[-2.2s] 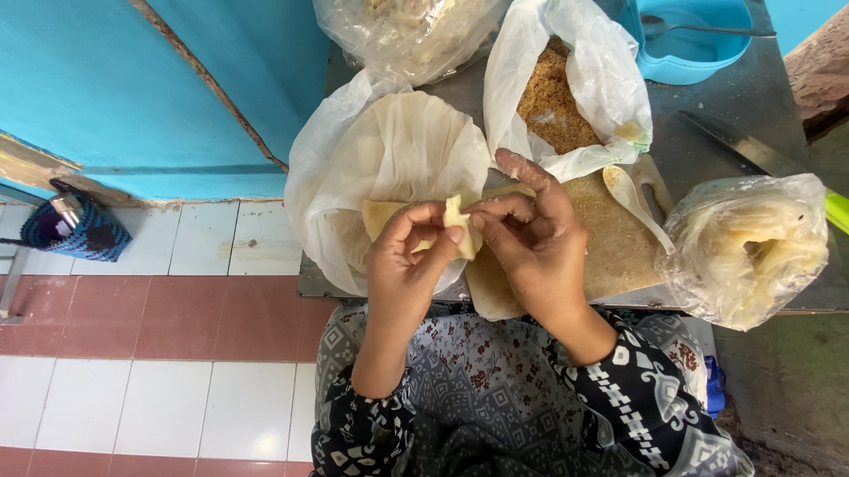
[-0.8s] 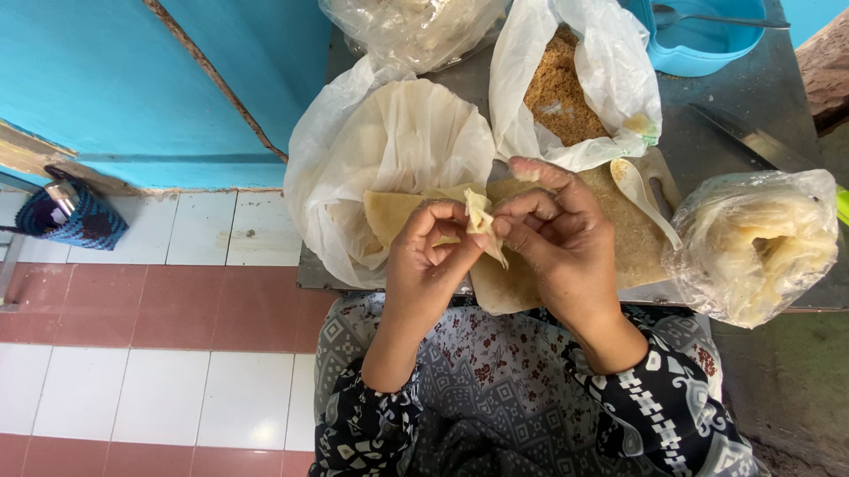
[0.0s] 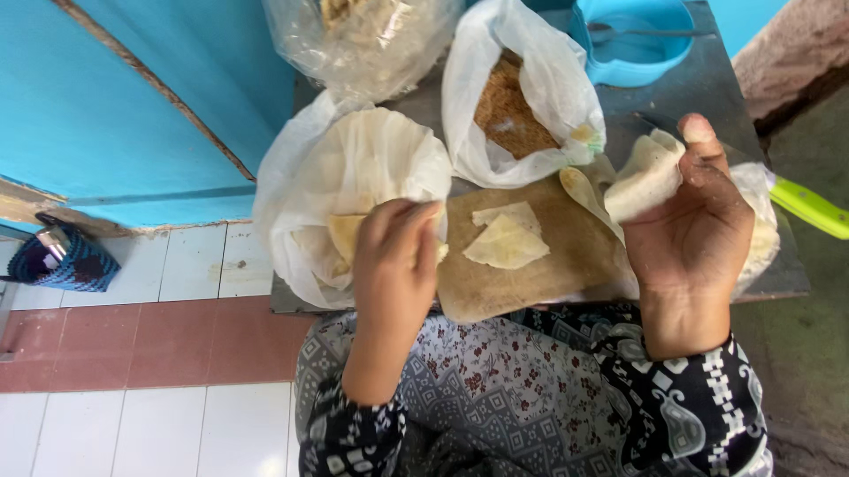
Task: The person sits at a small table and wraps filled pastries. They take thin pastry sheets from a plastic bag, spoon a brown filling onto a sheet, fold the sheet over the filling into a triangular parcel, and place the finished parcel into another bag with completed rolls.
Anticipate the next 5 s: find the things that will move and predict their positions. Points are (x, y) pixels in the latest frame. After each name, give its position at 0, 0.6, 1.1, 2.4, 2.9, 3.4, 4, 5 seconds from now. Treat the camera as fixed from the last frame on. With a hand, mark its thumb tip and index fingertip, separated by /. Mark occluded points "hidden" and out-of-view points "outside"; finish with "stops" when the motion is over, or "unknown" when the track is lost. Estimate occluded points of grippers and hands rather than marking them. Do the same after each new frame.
white plastic spoon: (588, 199) (588, 199) (588, 199) (588, 199) (588, 199) (586, 195) (596, 170) (557, 136)
thin pastry sheet: (645, 179) (540, 210) (512, 252) (473, 272) (478, 272) (524, 261) (514, 254) (520, 250)
small bunch of pastry sheets: (436, 238) (439, 221) (414, 219) (408, 232) stops
left hand: (435, 232)/(438, 204) (429, 219)/(420, 218) (458, 249)/(449, 240) (461, 273)/(447, 243) (458, 261)/(450, 260) (499, 250)/(492, 251) (480, 263)/(473, 253) (487, 261)/(482, 246)
right hand: (688, 161)/(692, 125) (548, 248)/(552, 222) (669, 315)/(669, 270) (512, 286)/(478, 242) (507, 281)/(527, 217) (610, 236)/(649, 158) (626, 177)/(726, 75) (583, 133)/(625, 69)

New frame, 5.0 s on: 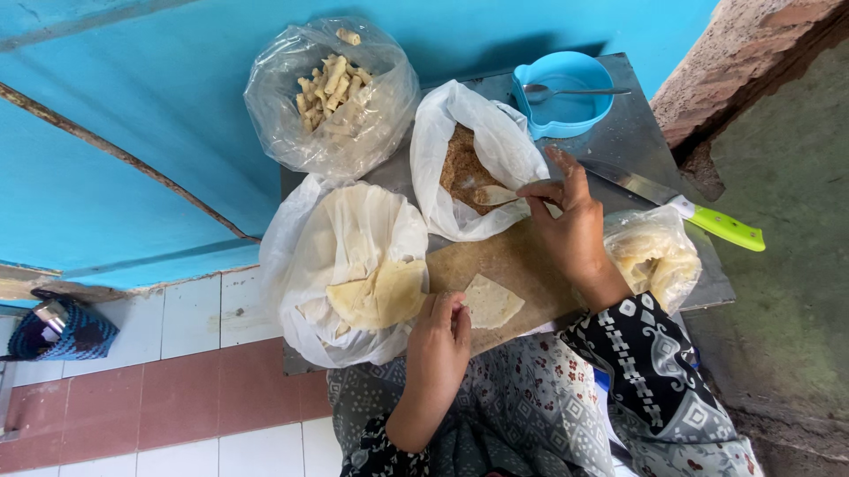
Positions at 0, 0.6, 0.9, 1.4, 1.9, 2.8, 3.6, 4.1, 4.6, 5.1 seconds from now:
white plastic spoon: (511, 195) (524, 273) (518, 307) (494, 327) (549, 244) (558, 238) stops
left hand: (465, 312)/(459, 300) (465, 316)/(460, 304) (467, 317)/(461, 302) (466, 317)/(461, 302) (483, 318)/(477, 289) (478, 321)/(476, 300) (484, 311)/(477, 307) (482, 319)/(473, 305) (477, 297)/(470, 292) (476, 304)/(470, 293)
right hand: (528, 198)/(552, 150) (561, 280)/(585, 237) (548, 336)/(531, 308) (523, 361)/(503, 344) (551, 287)/(562, 255) (496, 316)/(497, 279) (499, 304)/(516, 285) (495, 314)/(497, 279) (492, 294)/(495, 254) (488, 311)/(485, 267)

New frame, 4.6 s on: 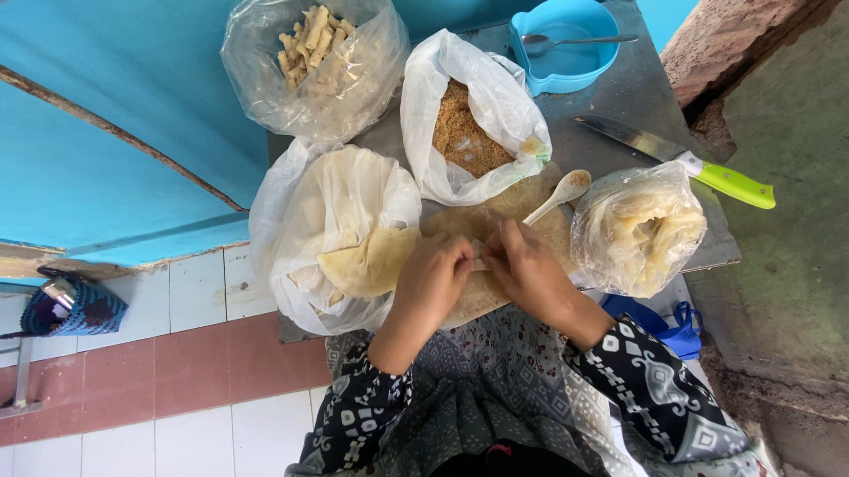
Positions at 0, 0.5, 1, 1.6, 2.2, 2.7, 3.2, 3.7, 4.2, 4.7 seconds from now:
thin pastry sheet: hidden hidden hidden hidden (387, 261) (387, 261) (381, 257) (409, 267) (397, 276) (357, 269)
left hand: (471, 262)/(464, 257) (470, 269)/(465, 258) (469, 267)/(464, 238) (447, 269)/(426, 214) (293, 309)/(229, 288) (316, 300)/(302, 286) (349, 286)/(345, 277) (370, 280)/(382, 270) (359, 289)/(367, 272) (293, 305)/(297, 294)
right hand: (487, 259)/(490, 217) (482, 276)/(478, 230) (477, 269)/(472, 227) (484, 256)/(482, 207) (418, 224)/(400, 178) (327, 210)/(295, 126) (391, 245)/(410, 171) (407, 264)/(419, 194) (374, 288)/(376, 216) (388, 246)/(385, 206)

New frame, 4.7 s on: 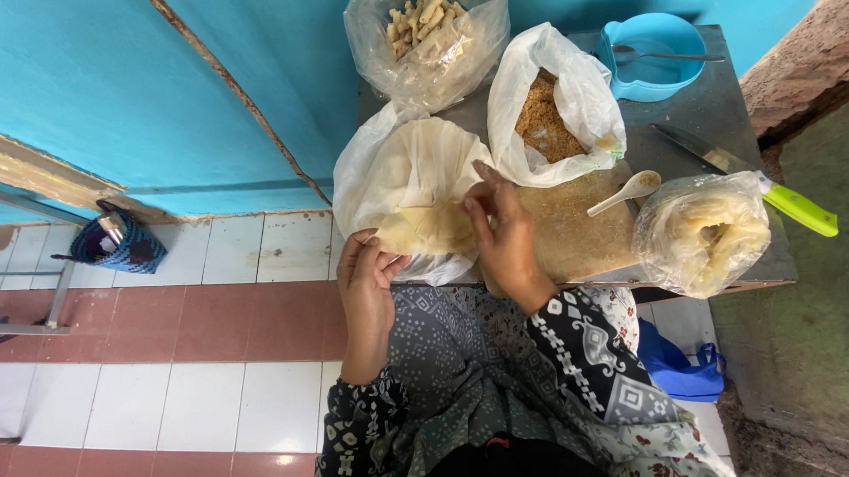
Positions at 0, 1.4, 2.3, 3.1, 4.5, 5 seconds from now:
white plastic spoon: (626, 192) (626, 192) (626, 192) (626, 192) (566, 129) (551, 137)
thin pastry sheet: (422, 231) (548, 248) (526, 259) (538, 257) stops
left hand: (373, 243)/(378, 234) (544, 243)/(539, 234) (522, 252)/(512, 247) (523, 254)/(510, 258) (526, 250)/(519, 246) (525, 253)/(518, 246)
right hand: (471, 202)/(479, 164) (740, 265)/(736, 229) (560, 265)/(538, 228) (617, 249)/(595, 210) (595, 111)/(610, 87) (580, 121)/(591, 99)

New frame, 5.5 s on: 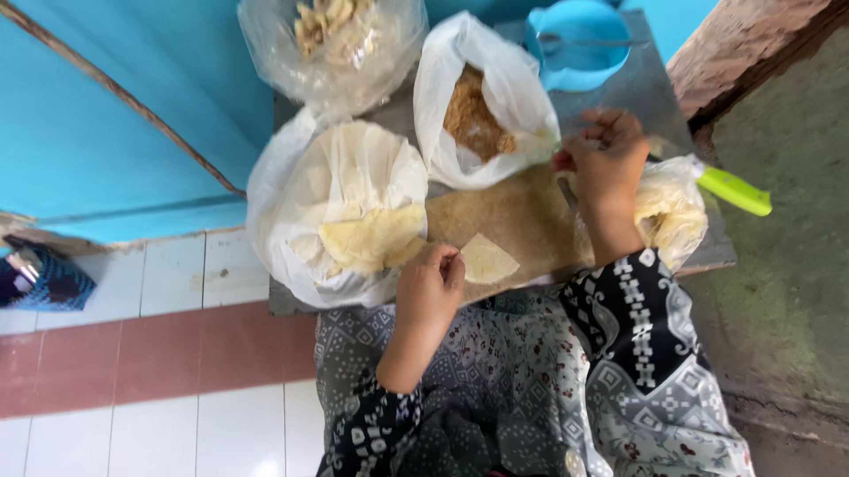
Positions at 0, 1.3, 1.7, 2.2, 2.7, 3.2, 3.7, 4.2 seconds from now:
white plastic spoon: (533, 148) (489, 281) (542, 227) stops
left hand: (462, 256)/(455, 257) (458, 263)/(457, 258) (463, 266)/(464, 259) (468, 273)/(465, 257) (468, 270)/(465, 257) (469, 276)/(472, 268) (459, 282)/(467, 268) (460, 285)/(473, 267)
right hand: (567, 137)/(585, 115) (496, 333)/(477, 313) (573, 226)/(581, 203) (508, 275)/(517, 260) (491, 263)/(490, 222) (493, 272)/(487, 251) (488, 284)/(480, 267) (493, 278)/(501, 253)

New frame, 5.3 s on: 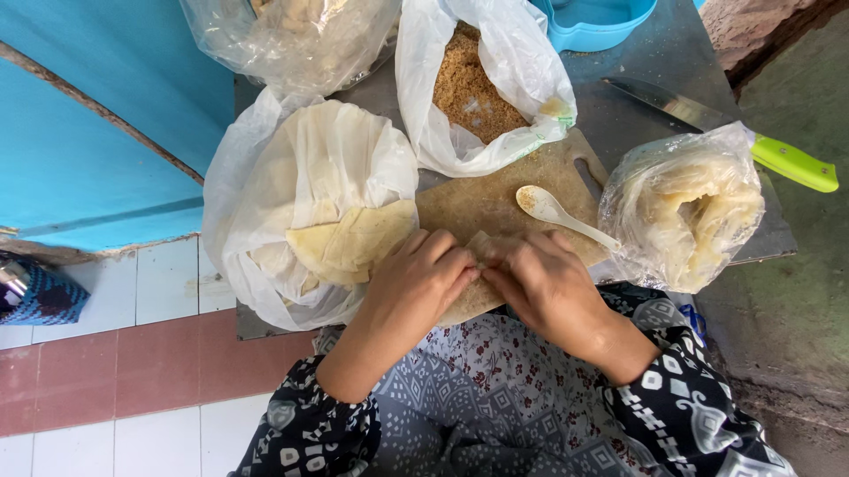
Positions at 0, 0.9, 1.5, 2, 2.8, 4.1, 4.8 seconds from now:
thin pastry sheet: (480, 250) (475, 245) (466, 246) (470, 234) hidden hidden hidden
thin pastry sheet: (349, 240) (349, 240) (349, 240) (349, 240) (349, 240) (318, 204) (333, 200)
left hand: (474, 277)/(459, 269) (456, 276)/(462, 255) (429, 253)/(421, 211) (403, 240)/(378, 199) (147, 202)/(114, 175) (301, 210)/(310, 197) (312, 218)/(296, 189)
right hand: (487, 276)/(490, 245) (484, 268)/(483, 231) (489, 263)/(475, 216) (488, 250)/(481, 194) unknown

